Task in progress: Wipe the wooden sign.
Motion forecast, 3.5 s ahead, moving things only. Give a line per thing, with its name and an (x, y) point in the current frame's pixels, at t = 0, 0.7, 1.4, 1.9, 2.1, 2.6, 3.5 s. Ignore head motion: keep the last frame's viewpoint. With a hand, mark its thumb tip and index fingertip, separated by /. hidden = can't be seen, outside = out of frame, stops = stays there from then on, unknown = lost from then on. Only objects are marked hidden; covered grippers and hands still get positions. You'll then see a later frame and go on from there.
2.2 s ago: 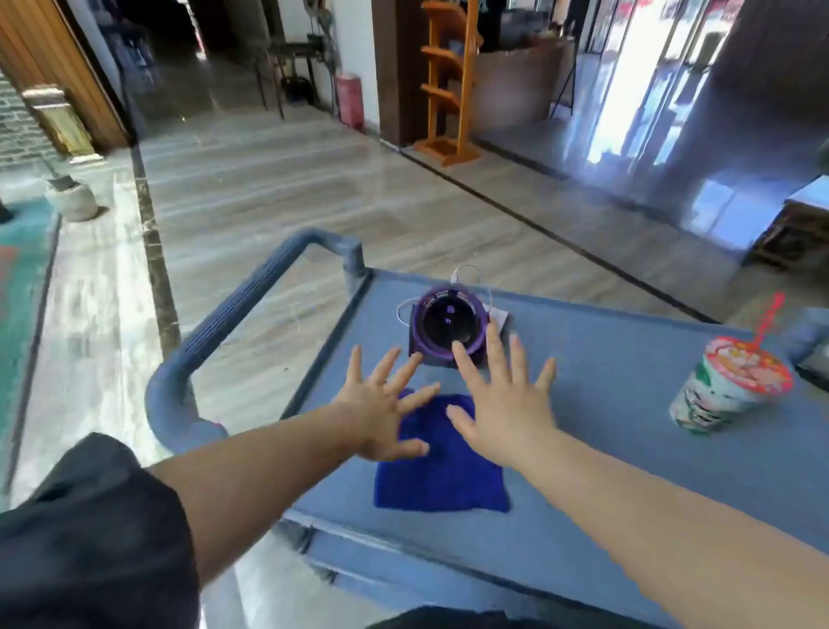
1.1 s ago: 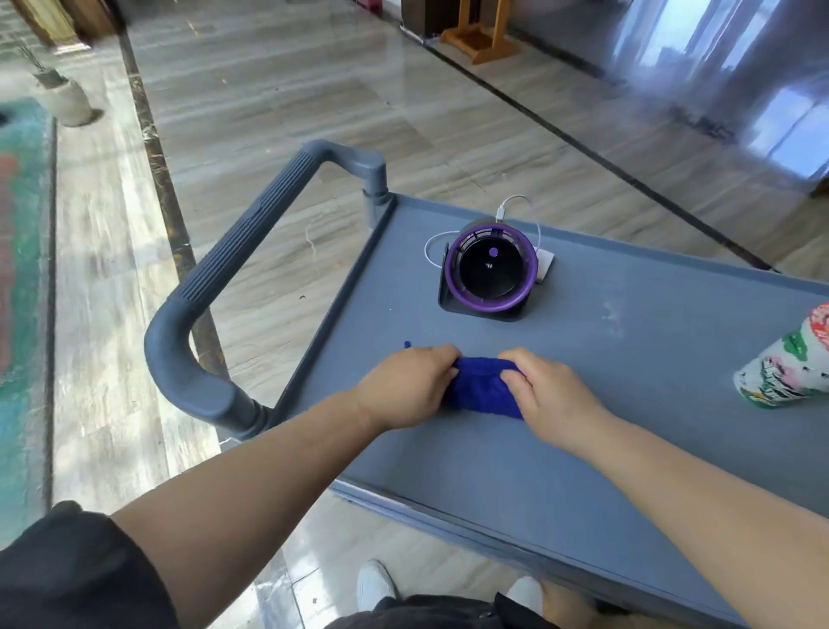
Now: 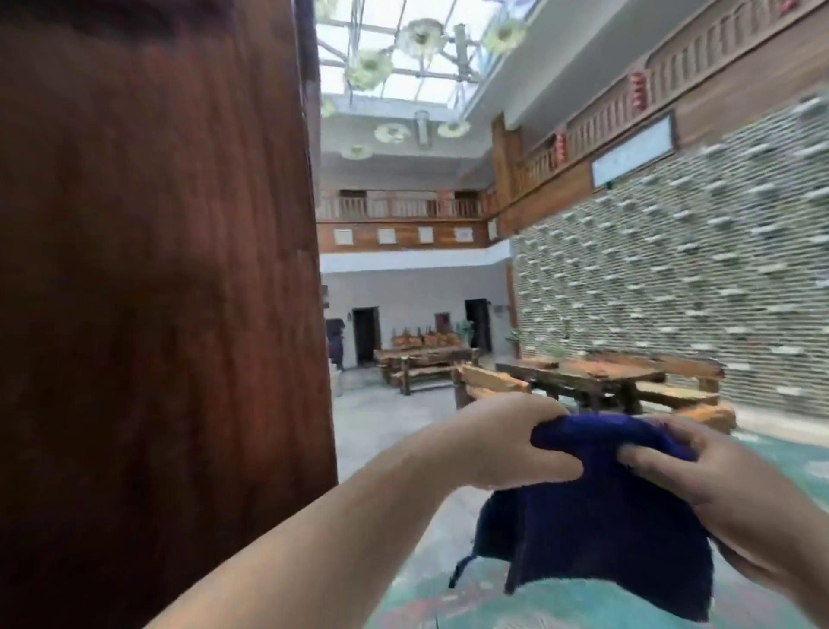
blue towel: (602, 512) (376, 267) (370, 256) (349, 235) (327, 224) (294, 211) (279, 107)
left hand: (580, 466)/(564, 452) (380, 200)/(400, 182) (405, 190)/(412, 177) (386, 178)/(386, 167) (365, 168)/(364, 160) (335, 162)/(341, 160) (343, 122)/(319, 93)
right hand: (624, 463)/(608, 436) (402, 214)/(402, 178) (412, 198)/(403, 187) (389, 186)/(398, 173) (370, 182)/(385, 172) (337, 186)/(343, 166) (312, 115)/(321, 80)

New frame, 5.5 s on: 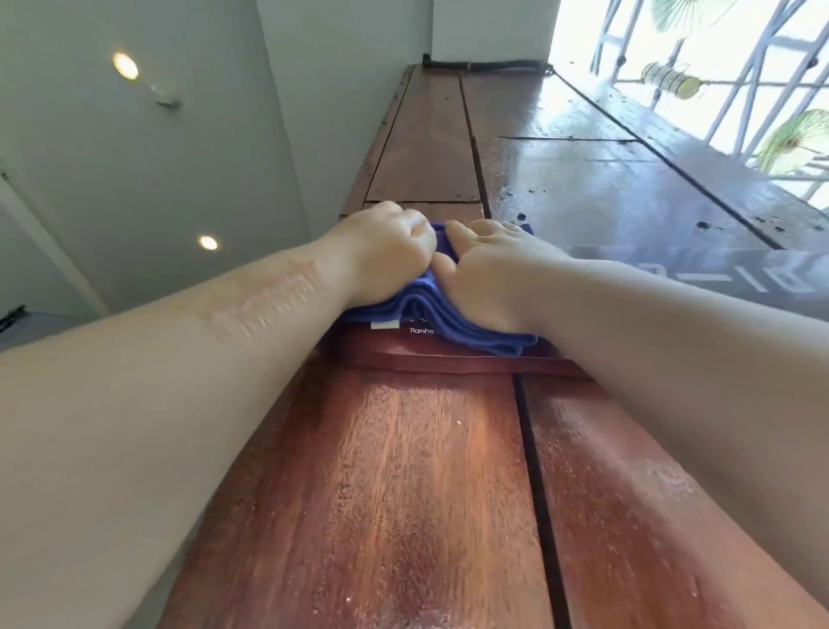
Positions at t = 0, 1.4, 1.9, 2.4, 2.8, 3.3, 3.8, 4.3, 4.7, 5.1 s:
blue towel: (427, 292) (550, 341) (599, 344) (619, 359) (593, 324) (757, 336) outside outside (789, 317) (621, 306)
left hand: (419, 232)/(412, 246) (546, 312)/(534, 254) (609, 323)/(580, 258) (625, 338)/(598, 273) (596, 278)/(579, 233) (757, 299)/(710, 245) outside/(826, 276) outside (796, 264)/(758, 225) (618, 276)/(599, 229)
right hand: (439, 251)/(454, 247) (573, 313)/(570, 254) (623, 323)/(619, 261) (644, 344)/(632, 273) (624, 286)/(617, 236) (801, 299)/(771, 246) outside outside (802, 267)/(789, 249) (639, 271)/(652, 237)

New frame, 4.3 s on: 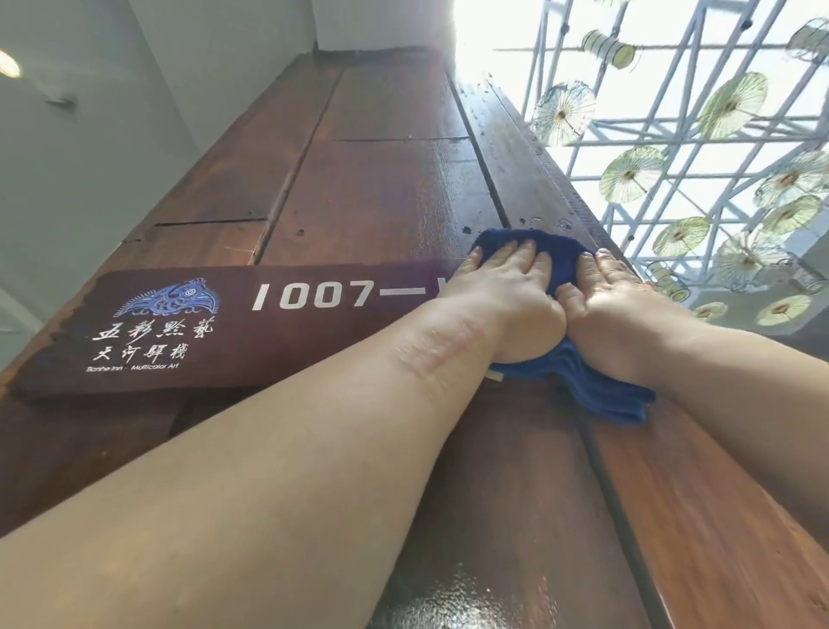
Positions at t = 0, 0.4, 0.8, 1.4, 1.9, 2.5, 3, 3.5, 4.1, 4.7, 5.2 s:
blue towel: (562, 318) (488, 316) (333, 318) (436, 384) (568, 363) (446, 310) (442, 372) (493, 360) (510, 273) (490, 261) (302, 268)
left hand: (549, 288)/(546, 244) (469, 272)/(466, 233) (310, 296)/(320, 248) (431, 369)/(433, 288) (552, 322)/(549, 267) (438, 284)/(435, 241) (438, 345)/(439, 330) (481, 293)/(476, 296) (487, 266)/(514, 229) (473, 235)/(478, 242) (279, 241)/(300, 247)
right hand: (563, 282)/(584, 249) (486, 272)/(507, 251) (332, 289)/(373, 251) (442, 360)/(468, 298) (567, 313)/(574, 268) (458, 276)/(483, 239) (468, 353)/(468, 338) (497, 369)/(471, 282) (543, 251)/(530, 230) (526, 249)/(501, 240) (328, 251)/(332, 256)

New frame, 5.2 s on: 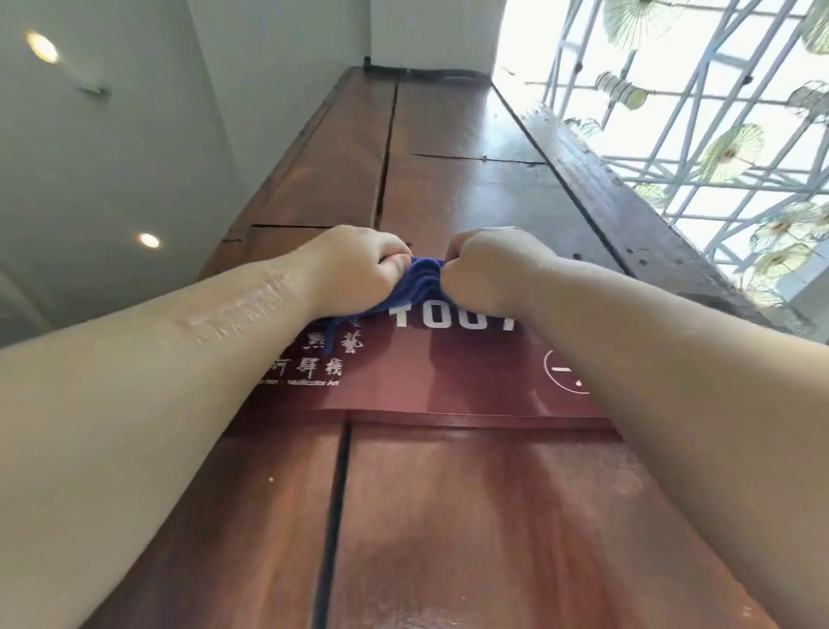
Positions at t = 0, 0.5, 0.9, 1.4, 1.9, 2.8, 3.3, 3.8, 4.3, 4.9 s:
blue towel: (418, 283) (303, 273) (264, 273) (225, 283) (142, 371) (194, 410) (501, 414) (773, 420) (795, 398) (755, 353)
left hand: (403, 253)/(414, 260) (275, 236)/(301, 242) (228, 237)/(256, 245) (181, 266)/(203, 240) (96, 364)/(105, 292) (141, 435)/(163, 379) (442, 427)/(471, 381) (721, 433)/(737, 387) (797, 394)/(758, 370) (743, 338)/(726, 316)
right hand: (455, 267)/(447, 272) (338, 260)/(335, 255) (291, 258)/(295, 253) (255, 260)/(235, 242) (169, 308)/(124, 316) (252, 436)/(247, 382) (552, 448)/(553, 397) (805, 450)/(805, 396) outside/(785, 341) (802, 341)/(759, 319)

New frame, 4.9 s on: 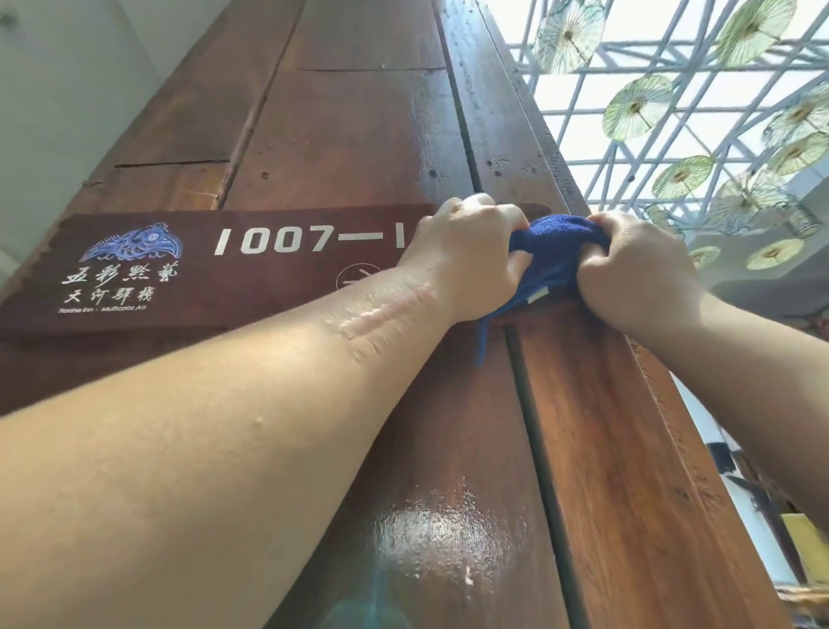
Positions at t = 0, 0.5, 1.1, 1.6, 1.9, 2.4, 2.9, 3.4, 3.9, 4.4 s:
blue towel: (551, 259) (499, 410) hidden hidden hidden hidden hidden hidden outside outside
left hand: (522, 247)/(525, 227) (435, 396)/(463, 362) unknown
right hand: (592, 245)/(570, 227) (541, 413)/(531, 371) unknown

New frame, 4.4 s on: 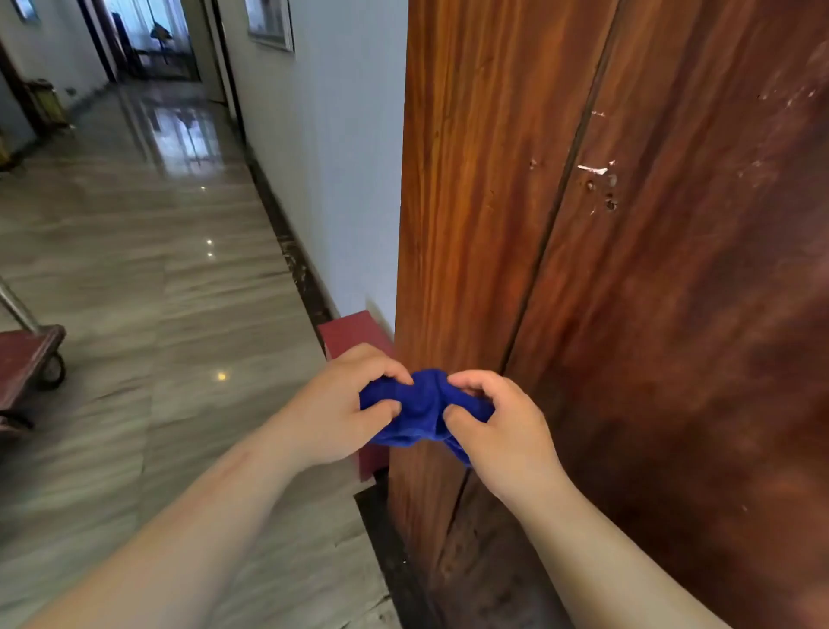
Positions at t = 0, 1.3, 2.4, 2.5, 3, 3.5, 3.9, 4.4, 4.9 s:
blue towel: (422, 410) outside hidden hidden hidden hidden outside hidden hidden
left hand: (395, 404)/(414, 386) outside unknown
right hand: (455, 411)/(444, 382) outside unknown

